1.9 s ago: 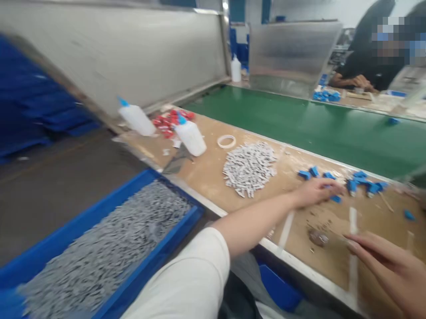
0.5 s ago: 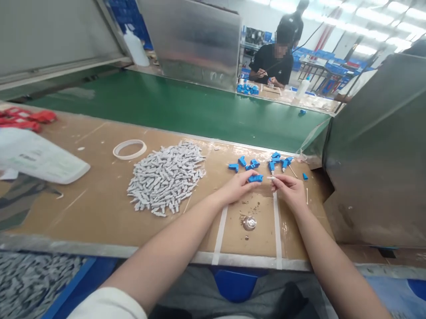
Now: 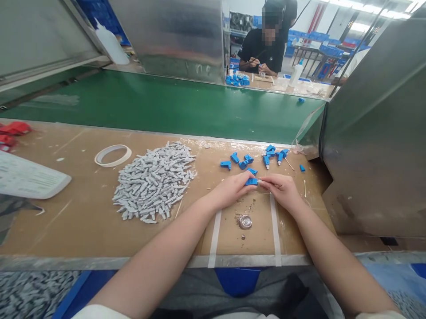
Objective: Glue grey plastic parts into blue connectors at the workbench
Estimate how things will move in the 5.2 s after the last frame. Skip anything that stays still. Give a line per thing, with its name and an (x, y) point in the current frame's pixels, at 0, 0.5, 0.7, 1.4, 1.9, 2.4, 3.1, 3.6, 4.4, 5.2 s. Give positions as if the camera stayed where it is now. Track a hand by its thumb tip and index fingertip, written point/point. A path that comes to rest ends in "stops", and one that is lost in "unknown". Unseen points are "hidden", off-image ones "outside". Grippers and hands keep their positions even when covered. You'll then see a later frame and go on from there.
blue plastic connector: (252, 182) (248, 186) (249, 187) (275, 170) stops
small grey plastic part: (260, 182) (268, 179) (271, 178) (280, 175) stops
blue plastic connector: (252, 172) (252, 172) (252, 172) (254, 178) hidden hidden (242, 172) (245, 174) (250, 191) (249, 191)
small grey plastic part: hidden hidden hidden hidden hidden (220, 169) (243, 219) (241, 225) (256, 190) (257, 188)
left hand: (255, 185)/(254, 184) (246, 173)/(242, 185) (246, 173)/(243, 185) (251, 182)/(255, 174) unknown
right hand: (259, 183)/(258, 185) (253, 186)/(257, 198) (252, 185)/(255, 198) (275, 171)/(281, 181) (180, 190)/(180, 199) (219, 175)/(219, 171) (256, 221)/(243, 223) (257, 228)/(240, 231) (260, 190)/(255, 190) (258, 187)/(266, 196)

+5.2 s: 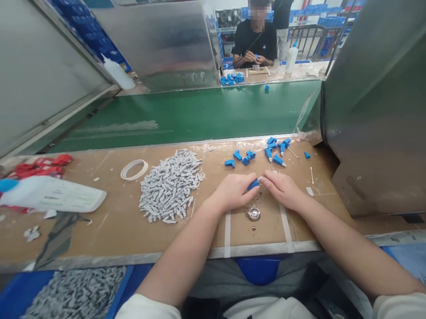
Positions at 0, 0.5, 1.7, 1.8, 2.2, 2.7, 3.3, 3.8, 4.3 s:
blue plastic connector: (253, 184) (250, 181) (253, 172) (252, 175) (251, 176) (251, 176) (269, 157) (272, 156) (277, 157)
small grey plastic part: (260, 180) hidden (260, 171) (259, 174) (258, 176) (258, 176) hidden hidden hidden
left hand: (257, 187)/(251, 188) (252, 166)/(248, 181) (256, 173)/(253, 171) (256, 177)/(252, 177) (256, 175)/(250, 181) (257, 175)/(251, 181) unknown
right hand: (261, 179)/(270, 187) (257, 180)/(263, 190) (260, 169)/(265, 182) (262, 170)/(267, 183) (259, 178)/(263, 184) (260, 178)/(263, 184) (273, 160)/(275, 165) (268, 165)/(270, 170) (276, 161)/(278, 170)

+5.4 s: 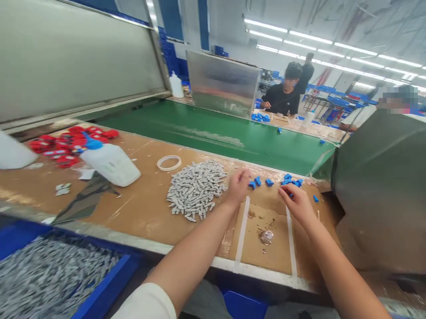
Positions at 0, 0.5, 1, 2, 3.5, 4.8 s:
blue plastic connector: hidden hidden (263, 191) (267, 202) (269, 201) (283, 199)
small grey plastic part: hidden hidden (249, 173) (266, 233) (276, 200) (289, 202)
right hand: (281, 190)/(279, 193) (226, 191)/(223, 186) (253, 177)/(247, 175) (278, 238)/(265, 239) (277, 200)/(274, 200) (288, 202)/(290, 214)

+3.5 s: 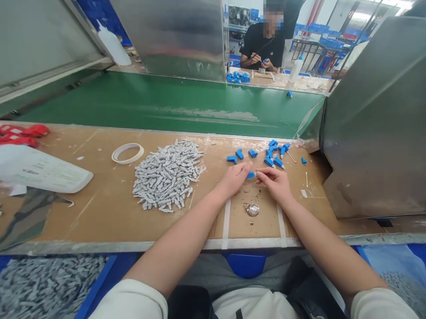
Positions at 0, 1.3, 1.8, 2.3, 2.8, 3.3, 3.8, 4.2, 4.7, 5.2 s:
blue plastic connector: (250, 175) (266, 170) stops
small grey plastic part: (257, 174) (272, 172) stops
blue plastic connector: (253, 153) (248, 149) (250, 154) (251, 159) (252, 164) (253, 164) (255, 164) (255, 166) (255, 169) (254, 170)
small grey plastic part: hidden hidden hidden (196, 145) (259, 198) (251, 207) (253, 208) (256, 197) (274, 165) (265, 167)
left hand: (250, 164)/(248, 174) (252, 153)/(253, 150) unknown
right hand: (258, 173)/(257, 172) (273, 171)/(276, 182) (199, 162)/(199, 162) (203, 154)/(196, 150) (260, 202)/(263, 198) (259, 211)/(251, 207) (259, 211)/(257, 212) (260, 199)/(257, 201) (276, 164)/(275, 170) (269, 167)/(266, 169)

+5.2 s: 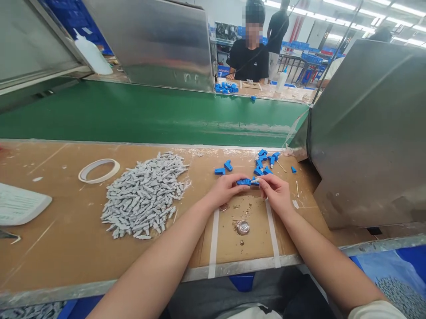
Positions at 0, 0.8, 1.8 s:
left hand: (249, 187)/(250, 183) (240, 177)/(238, 188) (245, 180)/(243, 175)
right hand: (259, 181)/(256, 182) (248, 188)/(253, 198) (256, 181)/(255, 192)

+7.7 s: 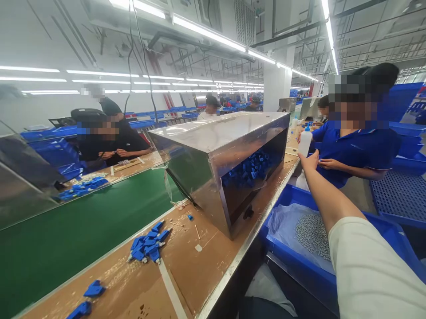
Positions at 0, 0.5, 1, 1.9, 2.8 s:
white glue bottle with blue nozzle: (305, 144) (287, 178) (252, 248) (183, 290) (184, 288)

